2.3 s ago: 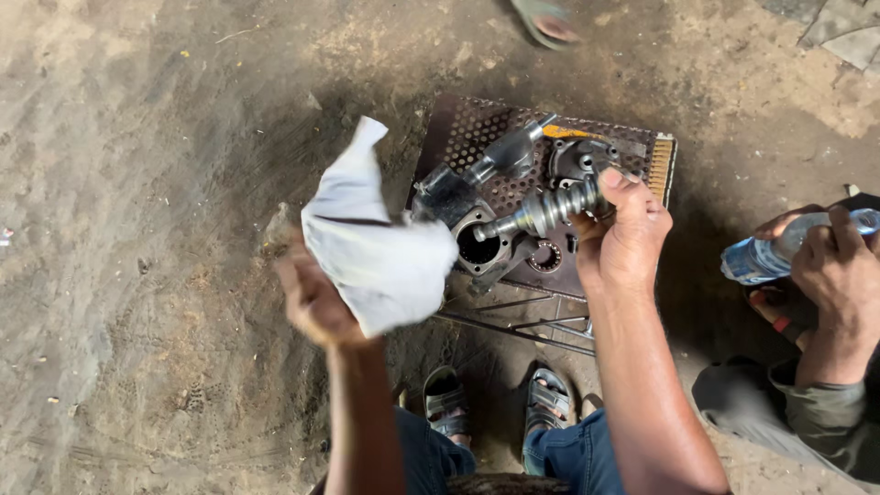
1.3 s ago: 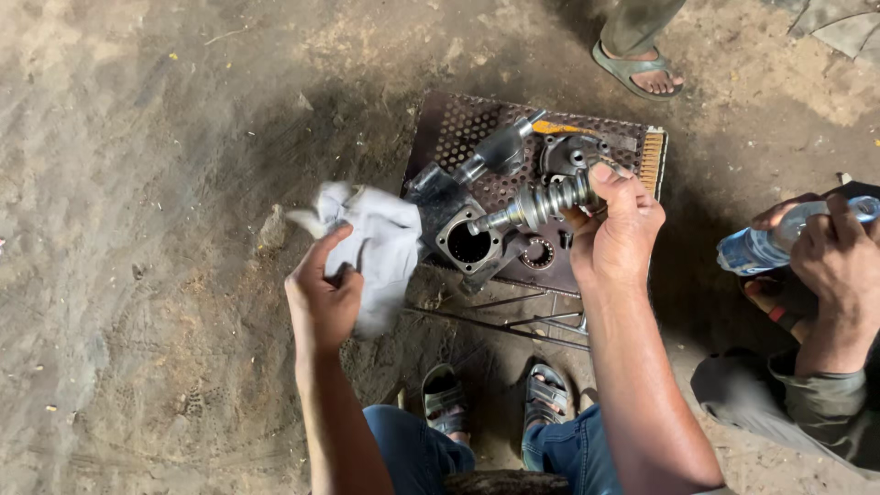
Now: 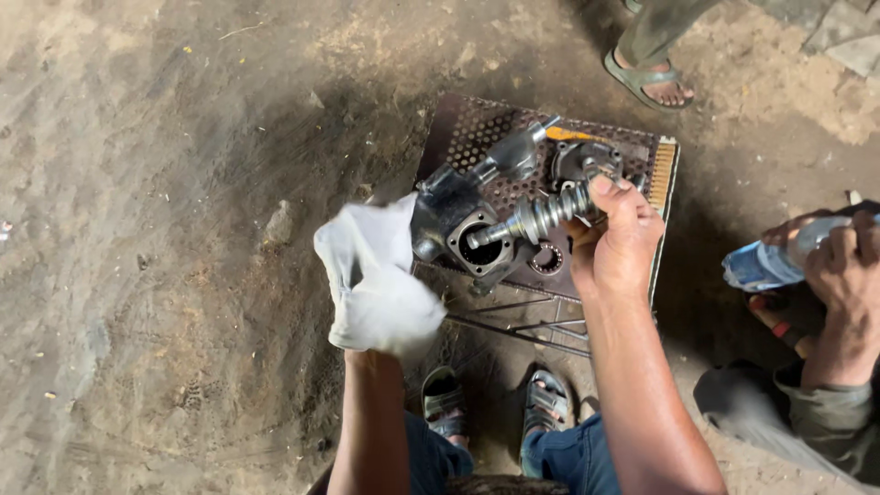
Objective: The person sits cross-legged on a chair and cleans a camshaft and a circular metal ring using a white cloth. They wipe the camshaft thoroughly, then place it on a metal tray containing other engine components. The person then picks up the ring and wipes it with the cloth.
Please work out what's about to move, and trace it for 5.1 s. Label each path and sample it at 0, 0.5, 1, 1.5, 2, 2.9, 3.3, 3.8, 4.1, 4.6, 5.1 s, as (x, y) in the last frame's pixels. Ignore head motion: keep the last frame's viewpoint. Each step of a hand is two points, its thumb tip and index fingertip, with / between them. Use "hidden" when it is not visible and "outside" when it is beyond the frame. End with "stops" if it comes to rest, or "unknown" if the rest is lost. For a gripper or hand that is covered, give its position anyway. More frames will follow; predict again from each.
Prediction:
white cloth: (377, 282) (461, 264) (466, 326) (504, 340) (508, 339) (514, 328) (459, 335) (464, 304) (464, 289) (478, 289) (489, 326)
steel camshaft with spiral grooves: (547, 214) (527, 227) (522, 241) (553, 245) (553, 246) (533, 227) (444, 227) (404, 223) (426, 223) (469, 215) (502, 227)
left hand: (377, 242)/(382, 224) (484, 280)/(475, 262) (472, 295)/(473, 267) (512, 297)/(518, 280) (510, 289)/(521, 278) (529, 286)/(534, 279) (462, 275)/(467, 261) (428, 279)/(437, 259) (438, 274)/(451, 250) (507, 310)/(491, 264) (496, 296)/(511, 290)
right hand: (602, 178)/(600, 182) (559, 195)/(564, 195) (541, 210)/(533, 189) (575, 193)/(540, 194) (585, 185)/(547, 190) (591, 194)/(578, 212) (529, 309)/(489, 243) (550, 252)/(541, 232) (563, 254)/(547, 199) (490, 250)/(472, 234) (543, 238)/(474, 232)

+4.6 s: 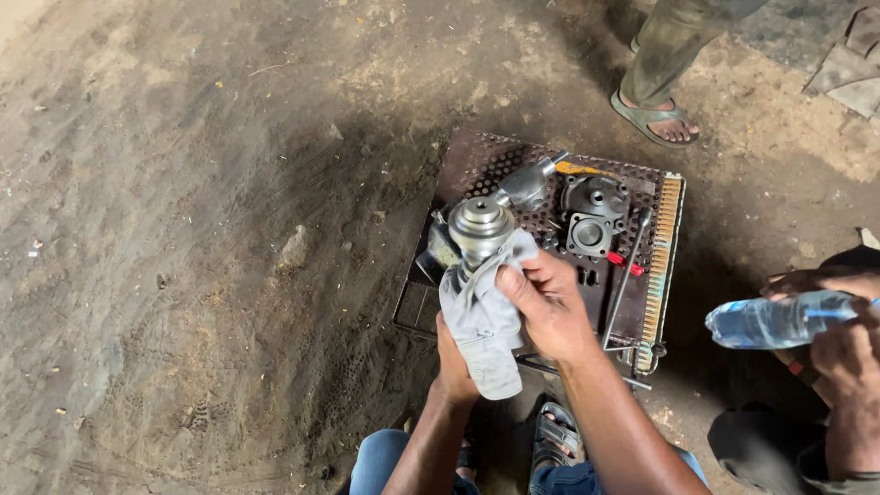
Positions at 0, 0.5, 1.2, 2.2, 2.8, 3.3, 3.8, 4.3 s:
white cloth: (487, 309) (497, 345) (491, 311) (483, 356) (474, 356) (473, 344) (470, 330) (477, 325)
steel camshaft with spiral grooves: (480, 239) (511, 253) (508, 232) (485, 267) (472, 250) (489, 253) (475, 243) (487, 243)
left hand: (515, 331)/(499, 286) (505, 318)/(519, 313) (514, 325)/(497, 308) (469, 333)/(480, 305) (486, 309)/(495, 284) (480, 312)/(490, 285) (473, 305)/(489, 296) (495, 330)/(492, 306)
right hand: (499, 272)/(483, 257) (548, 262)/(484, 255) (518, 265)/(490, 236) (563, 267)/(565, 250) (500, 276)/(494, 254) (511, 253)/(519, 248) (495, 257)/(498, 241) (501, 255)/(507, 241)

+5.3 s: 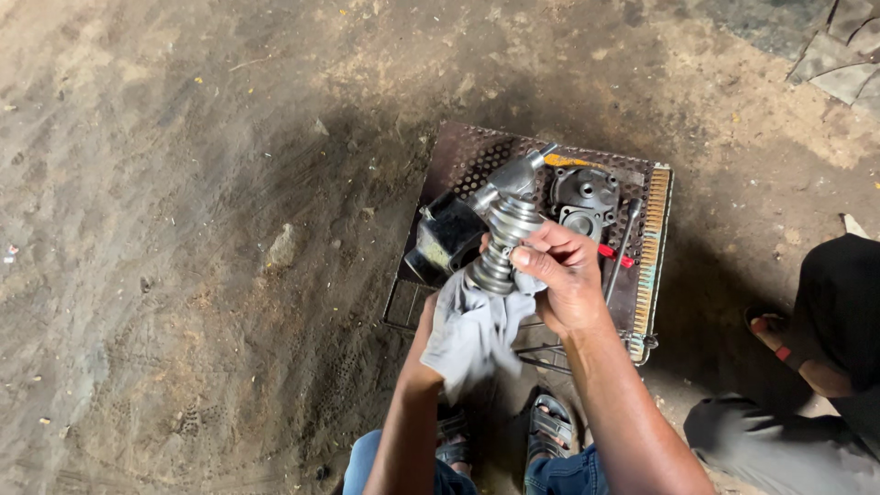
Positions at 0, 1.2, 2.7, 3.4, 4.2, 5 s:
white cloth: (474, 327) (459, 356) (459, 344) (465, 362) (458, 347) (465, 352)
steel camshaft with spiral grooves: (505, 245) (479, 294) (475, 275) (470, 296) (466, 278) (476, 286)
left hand: (483, 317)/(471, 279) (476, 316)/(463, 312) unknown
right hand: (515, 256)/(511, 245) (488, 286)/(490, 275) (482, 284)/(487, 241) (493, 294)/(495, 269) (479, 264)/(487, 256) (494, 288)/(493, 247)

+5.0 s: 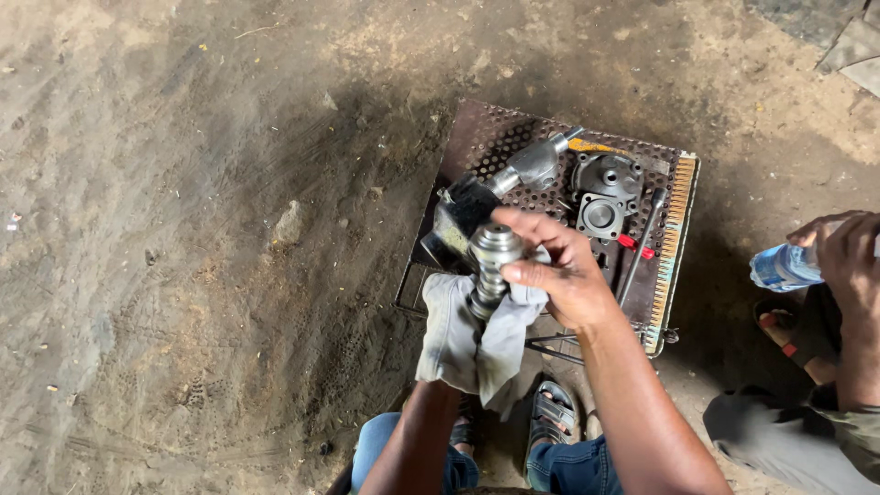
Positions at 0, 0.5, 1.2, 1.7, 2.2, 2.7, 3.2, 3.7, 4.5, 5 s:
white cloth: (477, 337) (477, 329) (476, 337) (473, 334) (462, 322) (459, 321) (464, 319) (454, 321) (456, 326) (465, 332)
steel camshaft with spiral grooves: (491, 269) (509, 253) (489, 276) (481, 273) (460, 261) (473, 261) (474, 248) (461, 250) (472, 260) (478, 276)
left hand: (480, 280)/(493, 283) (498, 302)/(511, 303) (479, 278)/(495, 281) (478, 277)/(495, 281) (466, 275)/(485, 280) (467, 283)/(488, 289) (458, 284)/(481, 286) (465, 290)/(479, 287) (471, 288)/(480, 285) (492, 289)/(497, 281)
right hand: (511, 273)/(510, 230) (513, 260)/(525, 217) (516, 270)/(522, 244) (499, 261)/(493, 245) (500, 286)/(500, 261) (502, 262)/(505, 252) (494, 260)/(493, 248) (516, 238)/(512, 225) (492, 250)/(500, 233) (509, 264)/(507, 237)

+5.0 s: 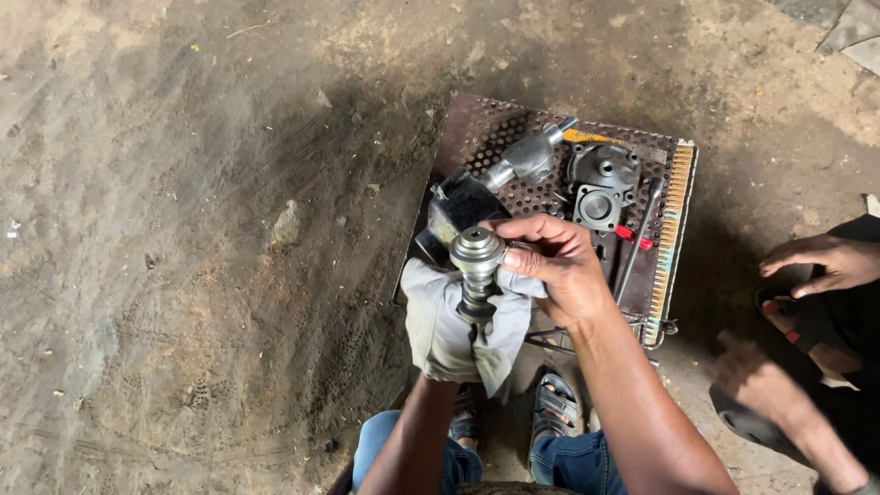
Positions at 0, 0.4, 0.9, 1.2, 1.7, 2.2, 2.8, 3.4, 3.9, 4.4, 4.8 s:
white cloth: (465, 327) (459, 325) (468, 325) (482, 328) (487, 324) (489, 327) (490, 329) (473, 319) (431, 329) (429, 324) (451, 312)
steel camshaft with spiral grooves: (477, 271) (481, 291) (508, 291) (514, 293) (513, 291) (512, 291) (518, 293) (475, 277) (445, 272) (471, 254) (565, 219)
left hand: (492, 284)/(497, 275) (477, 282)/(478, 272) (510, 293)/(508, 281) (503, 316)/(494, 282) (502, 312)/(485, 280) (504, 314)/(485, 282) (500, 317)/(481, 286) (473, 299)/(467, 276) (440, 285)/(465, 266) (458, 286)/(467, 266) (481, 286)/(476, 263)
right hand: (508, 258)/(506, 230) (504, 257)/(499, 244) (538, 267)/(538, 251) (532, 278)/(528, 262) (525, 263)/(524, 251) (525, 271)/(517, 256) (534, 255)/(530, 242) (560, 243)/(561, 215) (483, 311)/(483, 231) (450, 277)/(465, 245) (568, 204)/(574, 190)

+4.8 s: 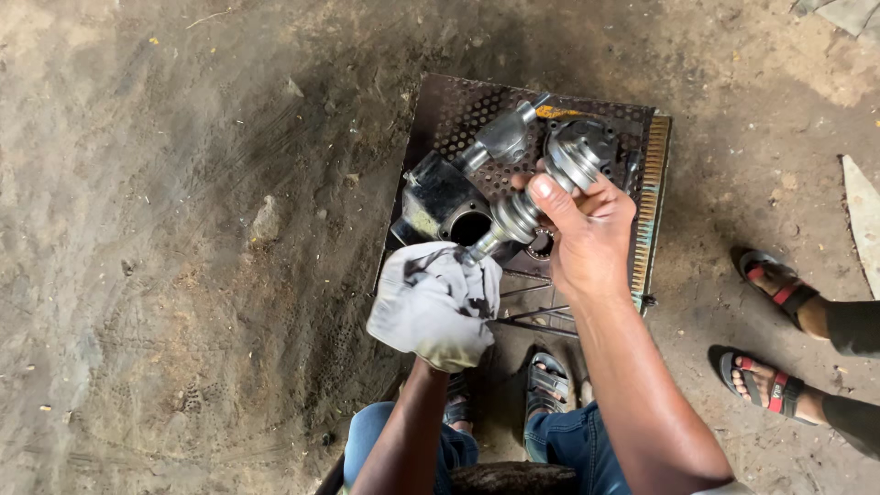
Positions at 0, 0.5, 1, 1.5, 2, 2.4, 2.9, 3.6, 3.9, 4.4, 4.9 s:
white cloth: (435, 302) (457, 310) (438, 304) (452, 308) (485, 284) (411, 301) (390, 288) (378, 282) stops
steel camshaft with spiral grooves: (536, 199) (499, 219) (497, 221) (499, 221) (513, 207) (626, 206) (570, 232) (566, 235) (563, 240) stops
left hand: (462, 274)/(456, 251) (468, 268)/(447, 249) (462, 279)/(457, 258) (464, 290)/(459, 264) (461, 279)/(453, 268) (434, 277)/(433, 268) (396, 258)/(391, 254) (399, 259)/(392, 259) (398, 257)/(390, 260) (402, 255)/(392, 262) (420, 253)/(408, 264)
right hand: (538, 184)/(544, 170) (500, 206)/(506, 188) (497, 215)/(507, 190) (496, 216)/(508, 190) (510, 198)/(521, 174) (612, 188)/(633, 176) (549, 230)/(586, 218) (545, 228)/(581, 210) (542, 229)/(586, 212) (555, 222)/(584, 209) (504, 202)/(507, 189)

